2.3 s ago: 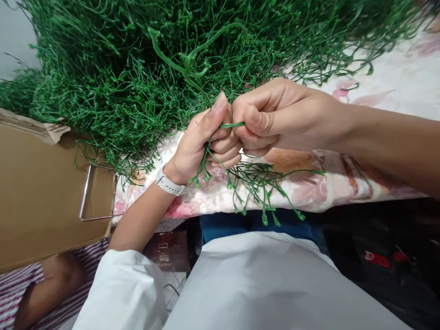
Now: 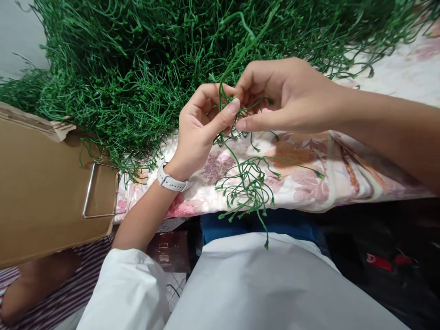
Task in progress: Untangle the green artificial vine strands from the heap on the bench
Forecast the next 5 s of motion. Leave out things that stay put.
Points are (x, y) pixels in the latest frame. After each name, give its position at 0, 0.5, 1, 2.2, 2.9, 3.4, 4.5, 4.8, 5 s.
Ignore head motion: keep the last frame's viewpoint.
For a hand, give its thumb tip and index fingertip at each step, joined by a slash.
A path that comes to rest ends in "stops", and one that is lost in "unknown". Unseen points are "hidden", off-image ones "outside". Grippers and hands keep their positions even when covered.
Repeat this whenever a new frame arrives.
tangled bunch of green artificial vine strands: (237, 151) (237, 152) (237, 152) (240, 155) (237, 154) (238, 155) (231, 156) (231, 158) (232, 161)
left hand: (244, 92)/(230, 96) (245, 97)/(229, 103) (241, 91)/(227, 100) (242, 92)/(225, 97) (228, 116)/(220, 121) (209, 90)/(208, 95) (214, 76)/(223, 97) (214, 91)/(229, 98) (215, 84)/(237, 94)
right hand: (235, 129)/(243, 108) (232, 123)/(241, 123) (237, 116)/(241, 122) (234, 136)/(243, 133) (239, 143)/(257, 142) (246, 122)/(259, 134) (240, 82)/(248, 87) (242, 88)/(252, 80) (242, 88)/(248, 92)

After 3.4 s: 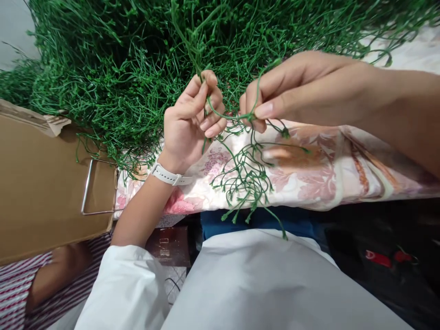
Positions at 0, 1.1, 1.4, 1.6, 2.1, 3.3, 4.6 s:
tangled bunch of green artificial vine strands: (241, 151) (233, 153) (233, 155) (234, 158) (237, 161) (239, 154) (242, 155)
left hand: (210, 81)/(209, 86) (216, 65)/(225, 88) (216, 81)/(232, 89) (216, 74)/(240, 85) (220, 86)/(251, 82) (232, 97)/(224, 99) (202, 85)/(207, 105)
right hand: (250, 116)/(265, 129) (244, 72)/(252, 77) (246, 79)/(258, 69) (246, 79)/(252, 83) (232, 116)/(235, 120) (231, 117)/(256, 115) (275, 128)/(266, 140)

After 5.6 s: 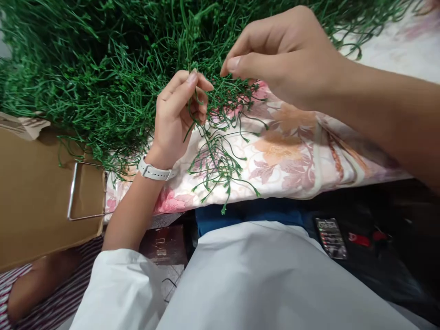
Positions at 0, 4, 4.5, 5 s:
tangled bunch of green artificial vine strands: (210, 142) hidden hidden (212, 119)

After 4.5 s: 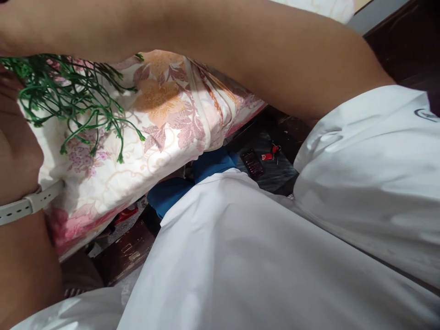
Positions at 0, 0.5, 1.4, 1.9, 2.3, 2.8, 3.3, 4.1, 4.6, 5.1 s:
tangled bunch of green artificial vine strands: hidden (37, 87) hidden hidden hidden (97, 116) (10, 98) outside outside hidden

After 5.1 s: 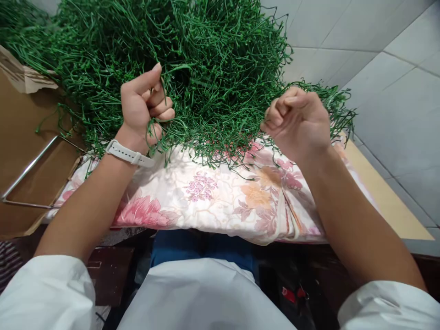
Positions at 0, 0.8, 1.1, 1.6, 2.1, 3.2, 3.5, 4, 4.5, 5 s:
tangled bunch of green artificial vine strands: (162, 115) (194, 143) (191, 139) (183, 129) (106, 94) (220, 142) (222, 145) (225, 158) (218, 143) (201, 145)
left hand: (161, 68)/(152, 97) (196, 98)/(197, 112) (194, 95)/(190, 109) (160, 71)/(165, 93) (73, 18)/(88, 33) (228, 110)/(223, 121) (232, 110)/(228, 124) (241, 131)/(219, 151) (213, 95)/(197, 129) (214, 97)/(210, 121)
right hand: (274, 103)/(283, 115) (250, 110)/(254, 119) (258, 106)/(268, 114) (250, 141)/(250, 149) (214, 201)/(218, 203) (220, 143)/(217, 140) (225, 140)/(222, 140) (232, 153)/(238, 154) (261, 132)/(254, 138) (248, 115)/(248, 120)

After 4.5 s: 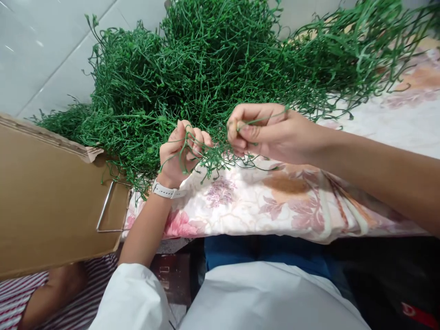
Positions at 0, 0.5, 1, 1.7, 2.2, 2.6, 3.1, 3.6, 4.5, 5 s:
tangled bunch of green artificial vine strands: (205, 154) (196, 158) (214, 154) (221, 154) (219, 154) (221, 156) (217, 158) (221, 157) (227, 169) (231, 172)
left hand: (187, 114)/(187, 147) (192, 114)/(195, 136) (199, 120)/(207, 130) (229, 143)/(213, 140) (225, 144)/(215, 152) (223, 142)/(214, 150) (224, 140)/(212, 147) (225, 140)/(212, 148) (227, 163)/(221, 167) (239, 171)/(223, 175)
right hand: (232, 133)/(240, 136) (235, 109)/(238, 114) (233, 100)/(233, 104) (218, 142)/(229, 141) (227, 141)/(230, 146) (221, 152)/(230, 147) (218, 144)/(225, 140) (219, 147)/(228, 139) (230, 166)/(245, 156) (227, 173)/(248, 158)

